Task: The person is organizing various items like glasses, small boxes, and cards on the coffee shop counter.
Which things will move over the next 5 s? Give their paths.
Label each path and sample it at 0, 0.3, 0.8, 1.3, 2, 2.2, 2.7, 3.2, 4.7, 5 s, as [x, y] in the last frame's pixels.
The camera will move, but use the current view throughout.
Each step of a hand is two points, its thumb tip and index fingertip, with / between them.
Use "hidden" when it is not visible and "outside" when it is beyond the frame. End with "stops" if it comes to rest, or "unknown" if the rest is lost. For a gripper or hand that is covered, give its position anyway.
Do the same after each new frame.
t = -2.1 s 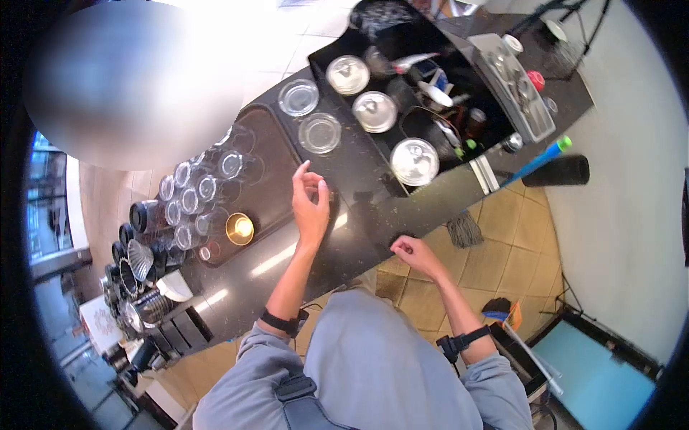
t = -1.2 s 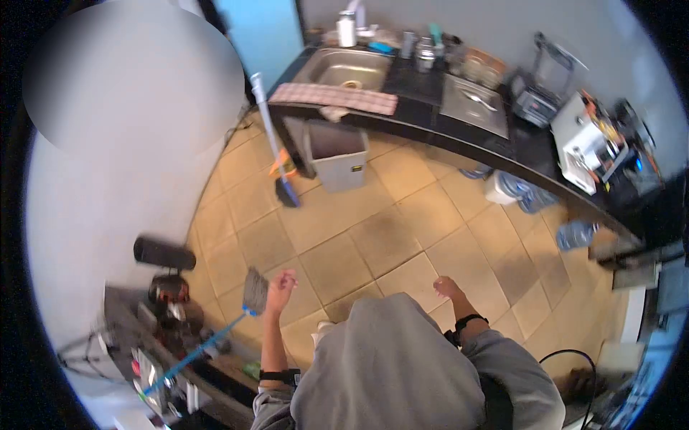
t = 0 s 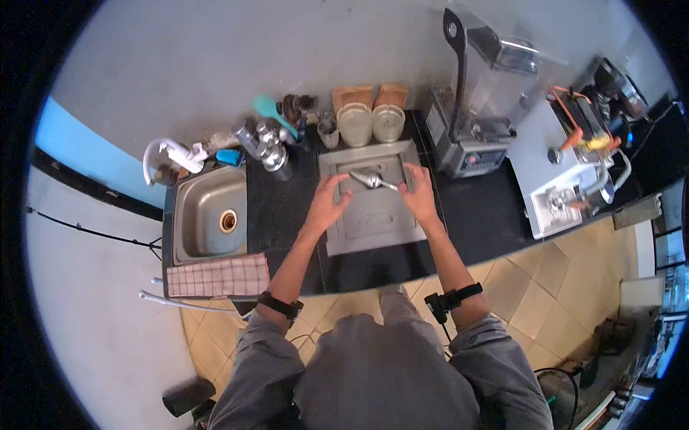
clear glass ashtray: [354, 119] [354, 119] [358, 127] [344, 133] [321, 374] outside outside outside outside outside
clear glass ashtray: [389, 120] [389, 120] [389, 126] [395, 122] [320, 313] [321, 404] outside outside outside outside
left hand: [348, 194]/[346, 177] [370, 123]/[354, 99] [383, 105]/[369, 83] [374, 99]/[353, 82] [326, 424]/[302, 429] outside outside outside outside outside
right hand: [400, 183]/[407, 163] [397, 125]/[413, 101] [388, 110]/[408, 79] [389, 106]/[408, 74] [310, 402]/[288, 359] outside outside outside outside outside

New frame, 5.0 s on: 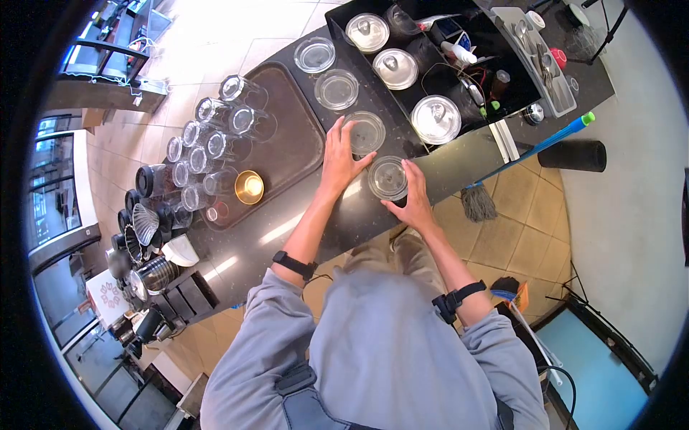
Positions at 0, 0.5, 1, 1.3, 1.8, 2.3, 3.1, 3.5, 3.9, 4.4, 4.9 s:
clear glass ashtray: [389, 178] [389, 177] [389, 178] [389, 177] [387, 171] [394, 150] stops
left hand: [373, 154]/[355, 121] [364, 147]/[344, 120] [334, 169]/[336, 155] [343, 169]/[344, 154] [359, 188]/[361, 174] [424, 218]/[426, 199] [485, 363]/[487, 362] [482, 361]/[481, 357] outside outside outside
right hand: [386, 202]/[405, 161] [387, 203]/[405, 162] [387, 208]/[403, 169] [390, 207]/[405, 169] [392, 205]/[411, 168] [488, 277]/[492, 268] [405, 398]/[403, 394] [437, 424]/[437, 422] outside outside outside

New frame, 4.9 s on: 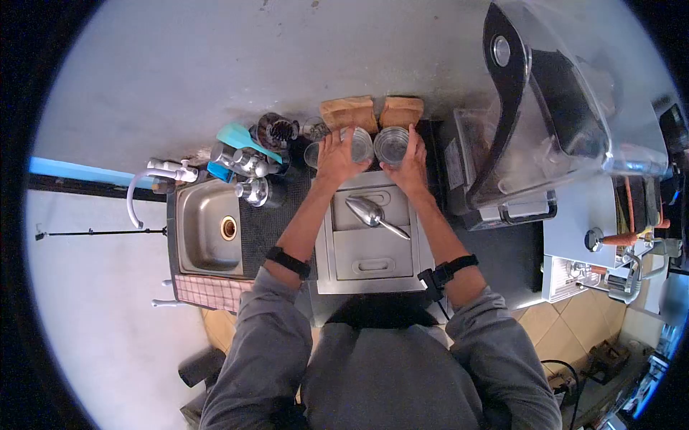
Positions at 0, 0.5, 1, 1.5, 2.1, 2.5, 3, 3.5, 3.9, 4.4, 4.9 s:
clear glass ashtray: [355, 145] [352, 139] [299, 275] [320, 410] outside outside outside outside outside stops
clear glass ashtray: [392, 145] [393, 146] [402, 171] [333, 366] outside outside outside outside outside stops
left hand: [367, 163]/[352, 124] [366, 160]/[346, 114] [299, 311]/[255, 285] outside outside outside outside stops
right hand: [384, 164]/[414, 127] [382, 164]/[412, 128] [367, 218]/[397, 182] outside/[304, 404] outside outside outside stops

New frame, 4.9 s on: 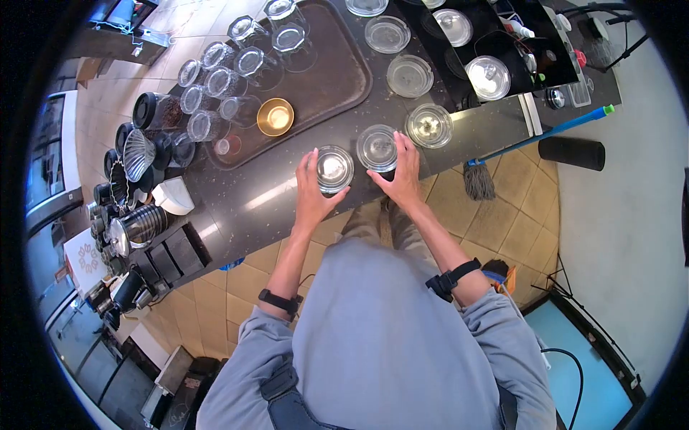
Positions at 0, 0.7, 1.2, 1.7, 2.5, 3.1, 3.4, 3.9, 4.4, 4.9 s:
clear glass ashtray: [332, 169] [329, 182] [327, 191] stops
clear glass ashtray: [379, 148] [378, 147] [373, 170] stops
clear glass ashtray: [451, 420] [451, 420] [451, 420] [451, 420] [451, 420] [451, 420] [451, 420] [453, 420] outside [480, 407]
right hand: [370, 172]/[399, 132] [373, 175]/[400, 135] [465, 231]/[481, 216] [441, 344]/[440, 341] [439, 425]/[440, 425] outside outside outside outside outside

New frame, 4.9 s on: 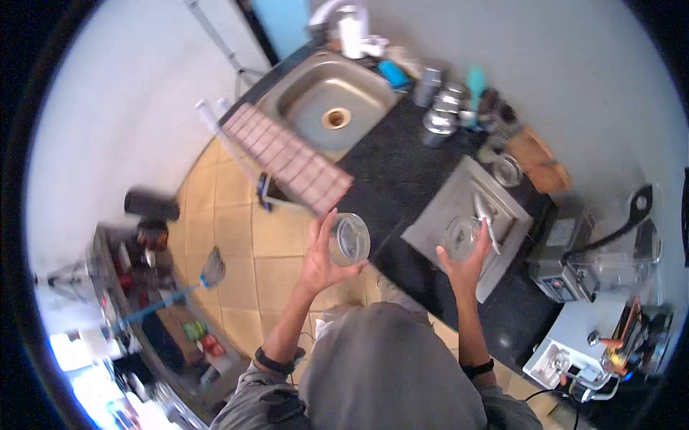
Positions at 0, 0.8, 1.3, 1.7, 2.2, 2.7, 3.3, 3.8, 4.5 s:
clear glass ashtray: [347, 240] outside outside outside outside outside outside outside outside
clear glass ashtray: [463, 239] [242, 369] [229, 424] outside outside outside outside stops
left hand: [363, 265]/[334, 210] outside outside outside outside outside outside outside [213, 429]/[208, 427]
right hand: [440, 250]/[486, 220] [242, 395]/[220, 375] outside/[211, 428] outside outside outside outside outside [264, 389]/[264, 387]

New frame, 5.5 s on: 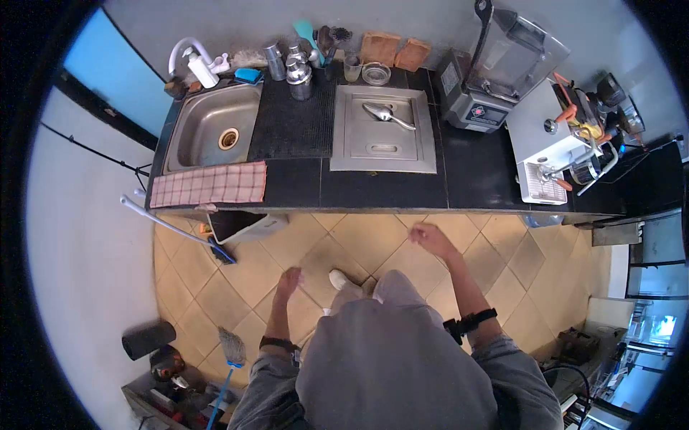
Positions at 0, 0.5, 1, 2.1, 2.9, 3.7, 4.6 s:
clear glass ashtray: [376, 73] [376, 73] [378, 74] [353, 235] outside outside outside
left hand: [297, 269]/[301, 272] [319, 197]/[318, 209] [318, 199]/[317, 207] [341, 294]/[342, 291] [415, 429]/[415, 429] outside outside
right hand: [412, 232]/[413, 237] [390, 86]/[398, 69] [373, 75]/[385, 51] [356, 274]/[338, 229] outside outside outside

